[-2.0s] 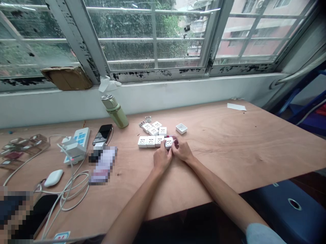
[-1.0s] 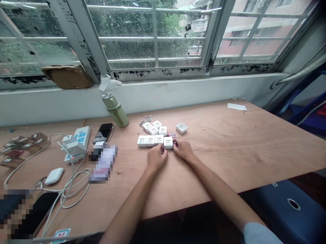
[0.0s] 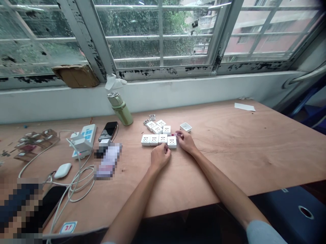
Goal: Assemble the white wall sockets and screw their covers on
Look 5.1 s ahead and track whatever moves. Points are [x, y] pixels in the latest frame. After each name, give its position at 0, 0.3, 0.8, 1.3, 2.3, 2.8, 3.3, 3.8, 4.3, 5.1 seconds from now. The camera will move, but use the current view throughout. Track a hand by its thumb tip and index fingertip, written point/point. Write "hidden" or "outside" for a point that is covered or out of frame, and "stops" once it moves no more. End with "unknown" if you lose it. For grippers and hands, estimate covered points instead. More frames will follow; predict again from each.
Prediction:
left hand: [168, 150]/[168, 150] [168, 150]/[168, 151] [168, 149]/[168, 151] [168, 149]/[168, 150] [171, 148]/[170, 141] stops
right hand: [178, 135]/[175, 133] [181, 130]/[183, 127] [187, 127]/[188, 124] [187, 127]/[188, 123] [173, 130]/[166, 128] [176, 132]/[168, 133] [176, 130]/[172, 132] [169, 133]/[170, 134] [170, 131]/[173, 134] [173, 135]/[169, 134]

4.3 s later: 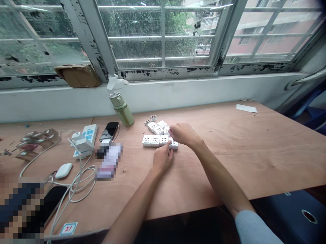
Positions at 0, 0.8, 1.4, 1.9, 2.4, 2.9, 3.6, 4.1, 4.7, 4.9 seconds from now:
right hand: [172, 132]/[174, 135] [175, 136]/[170, 135] [177, 136]/[173, 138] [176, 136]/[172, 137] [176, 136]/[173, 136] [173, 135]/[174, 136] [176, 136]/[172, 136] [175, 136]/[169, 134] [175, 135]/[173, 136] [173, 132]/[174, 134]

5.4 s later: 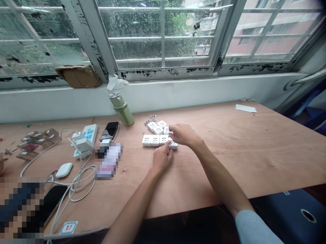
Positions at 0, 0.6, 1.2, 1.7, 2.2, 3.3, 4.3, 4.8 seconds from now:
small red and purple screwdriver: [172, 135] [172, 135] [172, 135] [171, 134] [173, 127] [176, 136] [179, 136] [179, 136]
left hand: [171, 150]/[172, 142] [170, 150]/[172, 142] [170, 150]/[172, 142] [171, 150]/[172, 142] [171, 150]/[171, 141] [170, 150]/[168, 147] [169, 149]/[168, 153] [170, 148]/[169, 150]
right hand: [173, 133]/[173, 134] [174, 135]/[172, 134] [175, 134]/[172, 134] [174, 131]/[173, 134] [173, 126]/[172, 127] [177, 137]/[174, 138] [178, 149]/[179, 149] [177, 147]/[177, 147]

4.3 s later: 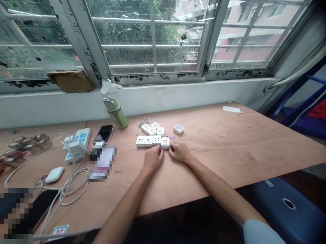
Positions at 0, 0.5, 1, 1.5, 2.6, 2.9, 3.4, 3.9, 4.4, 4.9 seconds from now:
white square socket cover: [178, 129] [178, 129] [178, 129] [178, 129] [156, 148] [156, 148] [154, 147] [154, 147] [158, 147] [161, 147]
socket base with metal terminals: [141, 125] [141, 125] [141, 125] [141, 125] [141, 125] [141, 125] [141, 125] [140, 123] [147, 139] [152, 153]
left hand: [162, 150]/[161, 153] [163, 148]/[162, 151] [163, 148]/[162, 149] [164, 148]/[163, 149] [152, 154]/[153, 155] [151, 147]/[151, 149] [144, 124]/[139, 125] [144, 122]/[139, 124] [151, 139]/[149, 140] [154, 152]/[153, 151]
right hand: [171, 149]/[172, 149] [170, 148]/[170, 148] [170, 147]/[170, 147] [174, 140]/[174, 135] [162, 152]/[160, 154] [161, 151]/[159, 151] [158, 151]/[157, 154] [157, 152]/[158, 154] [161, 152]/[163, 153] [166, 151]/[167, 152]

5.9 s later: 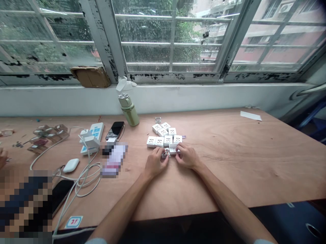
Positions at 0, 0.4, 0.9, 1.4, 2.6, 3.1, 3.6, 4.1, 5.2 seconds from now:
white square socket cover: [174, 149] [174, 146] [167, 149] stops
left hand: [168, 156]/[167, 153] [167, 155]/[165, 149] [168, 155]/[164, 151] [163, 151]/[160, 156] [163, 151]/[162, 154] [164, 152]/[163, 153] [164, 151]/[164, 148] [160, 153]/[161, 156] [160, 154]/[160, 156]
right hand: [178, 154]/[177, 154] [178, 150]/[178, 149] [174, 148]/[174, 147] [168, 152]/[169, 151] [170, 153]/[169, 149] [171, 155]/[169, 150] [171, 155]/[169, 150] [175, 152]/[173, 152] [174, 153]/[174, 154]

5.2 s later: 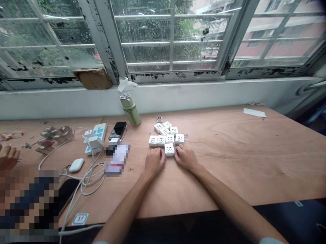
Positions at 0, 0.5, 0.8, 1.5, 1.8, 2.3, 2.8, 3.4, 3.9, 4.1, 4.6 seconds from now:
tiny screw: [150, 134] [149, 133] [149, 132] [162, 138] [168, 147] hidden hidden hidden hidden hidden hidden
left hand: [162, 153]/[162, 155] [150, 132]/[150, 132] [149, 134]/[149, 133] [162, 138]/[164, 140] [167, 149]/[170, 151] [170, 148]/[170, 151] [170, 148]/[169, 151] [169, 154]/[171, 151] [171, 152]/[174, 150] [171, 152]/[174, 150] [174, 152]/[168, 147]
right hand: [176, 152]/[176, 153] [176, 152]/[176, 153] [176, 151]/[176, 153] [176, 151]/[176, 152] [176, 151]/[176, 152] [176, 151]/[176, 152] [175, 151]/[176, 152] [176, 151]/[176, 152] [178, 152]/[177, 152] [178, 151]/[177, 152] [182, 138]/[180, 138]

